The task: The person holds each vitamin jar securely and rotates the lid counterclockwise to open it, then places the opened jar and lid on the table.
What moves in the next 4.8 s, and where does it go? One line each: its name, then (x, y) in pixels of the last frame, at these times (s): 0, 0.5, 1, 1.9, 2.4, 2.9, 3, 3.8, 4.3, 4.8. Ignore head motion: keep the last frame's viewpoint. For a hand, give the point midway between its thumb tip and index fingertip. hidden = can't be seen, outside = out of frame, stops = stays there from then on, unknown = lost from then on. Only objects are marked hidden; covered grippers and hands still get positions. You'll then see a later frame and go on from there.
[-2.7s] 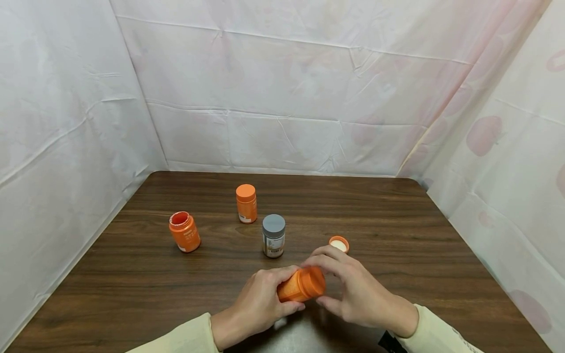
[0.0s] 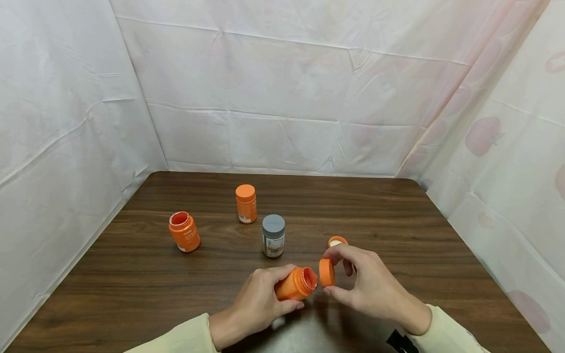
orange vitamin jar: (296, 284) (295, 283) (295, 281) (291, 279) (288, 277) (284, 277) (284, 277) (282, 276) stops
orange jar lid: (327, 273) (331, 271) (334, 268) (346, 255) (353, 247) (360, 240) (361, 239) (361, 240) stops
left hand: (303, 292) (303, 291) (303, 290) (299, 287) (296, 285) (292, 284) (291, 285) (289, 283) stops
right hand: (324, 280) (331, 276) (335, 274) (347, 259) (354, 252) (362, 244) stops

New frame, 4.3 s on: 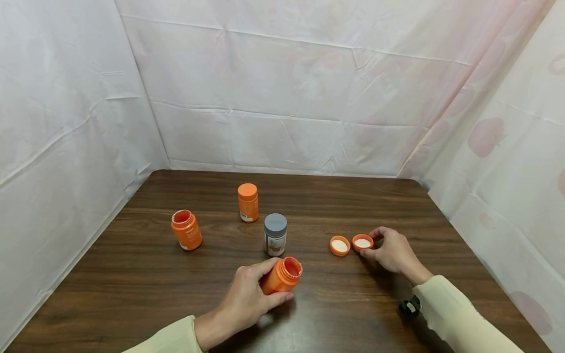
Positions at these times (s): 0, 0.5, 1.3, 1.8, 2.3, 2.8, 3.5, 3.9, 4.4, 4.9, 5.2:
orange vitamin jar: (283, 276) (280, 274) (256, 266) (249, 261) (239, 258) (227, 254) (208, 253) (194, 252) (182, 250) stops
left hand: (290, 282) (287, 281) (261, 272) (251, 266) (240, 263) (226, 259) (207, 257) (191, 254) (178, 250) (176, 248) (176, 236)
right hand: (366, 247) (368, 246) (363, 237) (353, 239) (340, 252) (330, 262) (323, 274) stops

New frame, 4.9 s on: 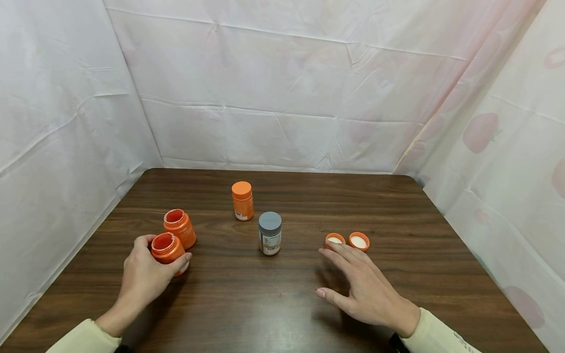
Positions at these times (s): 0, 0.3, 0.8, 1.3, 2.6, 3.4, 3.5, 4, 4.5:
left hand: (168, 248) (168, 236) (190, 231) (214, 235) (256, 242) (265, 238) (266, 237) (269, 233) (269, 234)
right hand: (318, 273) (318, 272) (318, 273) (320, 276) (319, 281) (317, 285) unknown

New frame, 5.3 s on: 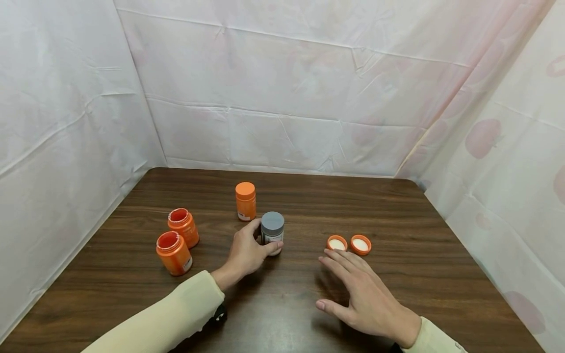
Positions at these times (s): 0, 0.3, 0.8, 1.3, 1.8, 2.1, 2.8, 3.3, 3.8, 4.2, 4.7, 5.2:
gray-lidded vitamin jar: (272, 233) (272, 235) (268, 239) (268, 245) (267, 252) (269, 256) (272, 266) (276, 270) (282, 274) (287, 279) stops
left hand: (274, 234) (273, 235) (271, 240) (271, 248) (271, 256) (272, 261) (277, 271) (281, 277) (286, 283) (292, 289) stops

